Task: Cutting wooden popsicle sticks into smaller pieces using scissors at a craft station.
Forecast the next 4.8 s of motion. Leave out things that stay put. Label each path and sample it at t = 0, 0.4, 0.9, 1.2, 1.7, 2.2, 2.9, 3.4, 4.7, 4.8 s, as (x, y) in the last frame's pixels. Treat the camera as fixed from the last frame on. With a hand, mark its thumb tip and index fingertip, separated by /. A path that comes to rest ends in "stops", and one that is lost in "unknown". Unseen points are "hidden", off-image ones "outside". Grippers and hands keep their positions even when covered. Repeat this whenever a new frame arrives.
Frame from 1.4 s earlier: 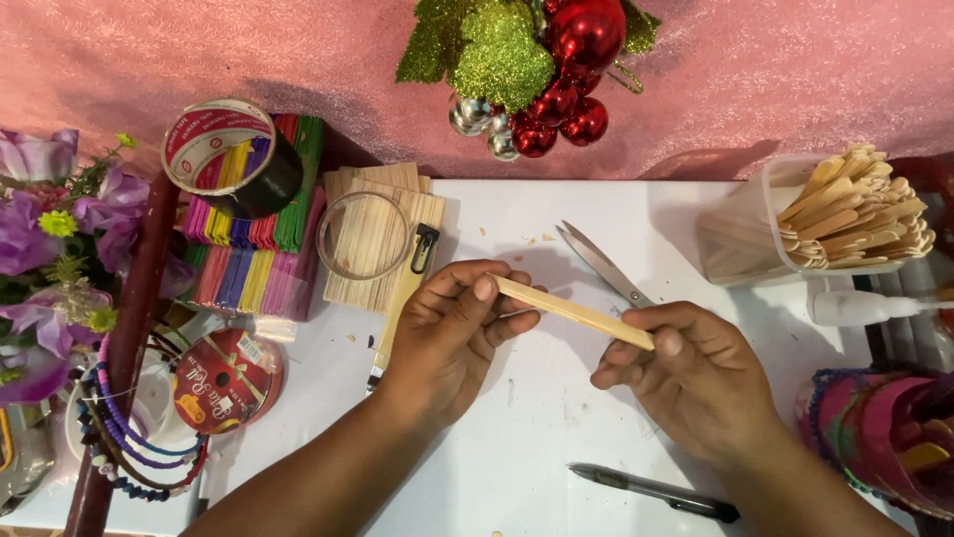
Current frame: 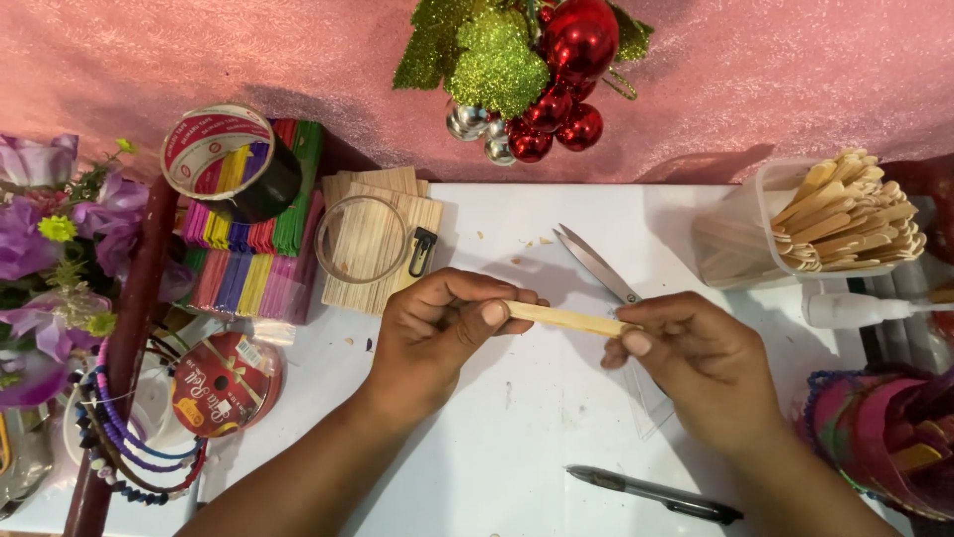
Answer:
pale trimmed popsicle stick: (563, 318) (557, 321) (542, 334) (546, 333) (562, 329) (576, 309) (586, 302) (575, 318) (571, 331) (571, 332)
pale trimmed popsicle stick: hidden hidden hidden hidden hidden (553, 318) (564, 302) (549, 318) (509, 360) (508, 361)
pair of orange-tan pointed popsicle sticks: hidden hidden hidden hidden (526, 322) (511, 328) (484, 312) (482, 270) stops
left hand: (501, 314)/(507, 300) (512, 317)/(518, 292) (532, 338)/(529, 316) (531, 338)/(527, 326) (536, 333)/(532, 321) (517, 312)/(521, 320) (489, 283)/(514, 287) (496, 304)/(518, 246) (519, 316)/(526, 316) (520, 315)/(525, 315)
right hand: (631, 342)/(625, 319) (603, 352)/(596, 332) (586, 370)/(576, 363) (578, 375)/(575, 363) (585, 366)/(586, 361) (596, 356)/(601, 359) (605, 346)/(604, 347) (598, 360)/(593, 360) (610, 362)/(598, 386) (611, 363)/(598, 387)

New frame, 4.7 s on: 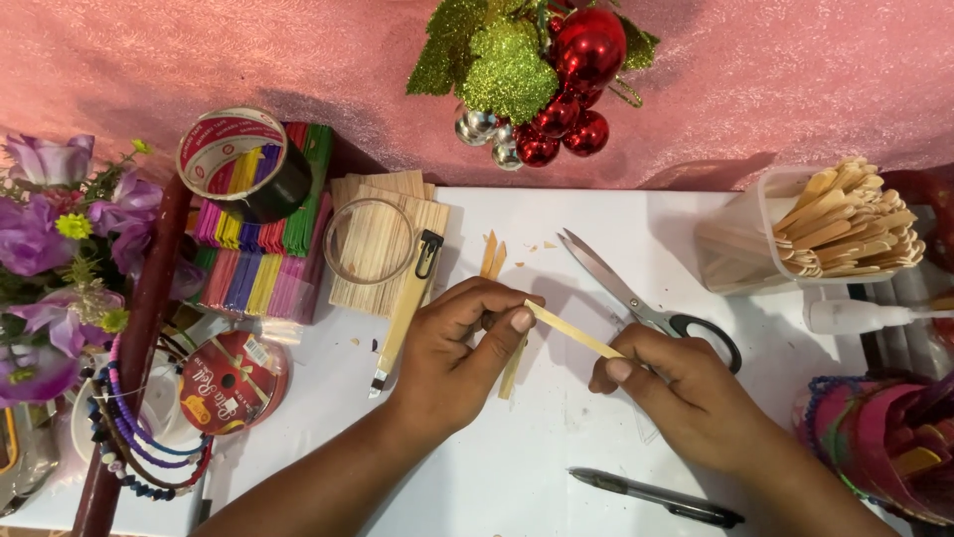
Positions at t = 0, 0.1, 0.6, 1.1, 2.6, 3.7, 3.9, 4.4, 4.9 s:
pale trimmed popsicle stick: (575, 331) (575, 332) (577, 333) (579, 340) (593, 373) (586, 362) (586, 362) (590, 418) (580, 420)
pale trimmed popsicle stick: (514, 358) (514, 359) (519, 363) (520, 372) (549, 395) (544, 400) (543, 402) (518, 409) (509, 413)
left hand: (525, 315)/(532, 315) (526, 314)/(530, 314) (529, 316)/(532, 298) (526, 315)/(524, 305) (572, 365)/(566, 345) (566, 346)/(548, 321) (566, 348)/(549, 323) (562, 360)/(560, 332) (531, 367)/(541, 321)
right hand: (614, 362)/(601, 386) (614, 363)/(601, 387) (614, 364)/(601, 387) (618, 366)/(604, 388) (603, 394)/(589, 365) (604, 380)/(584, 349) (605, 377)/(584, 352) (639, 326)/(634, 287) (632, 326)/(642, 293)

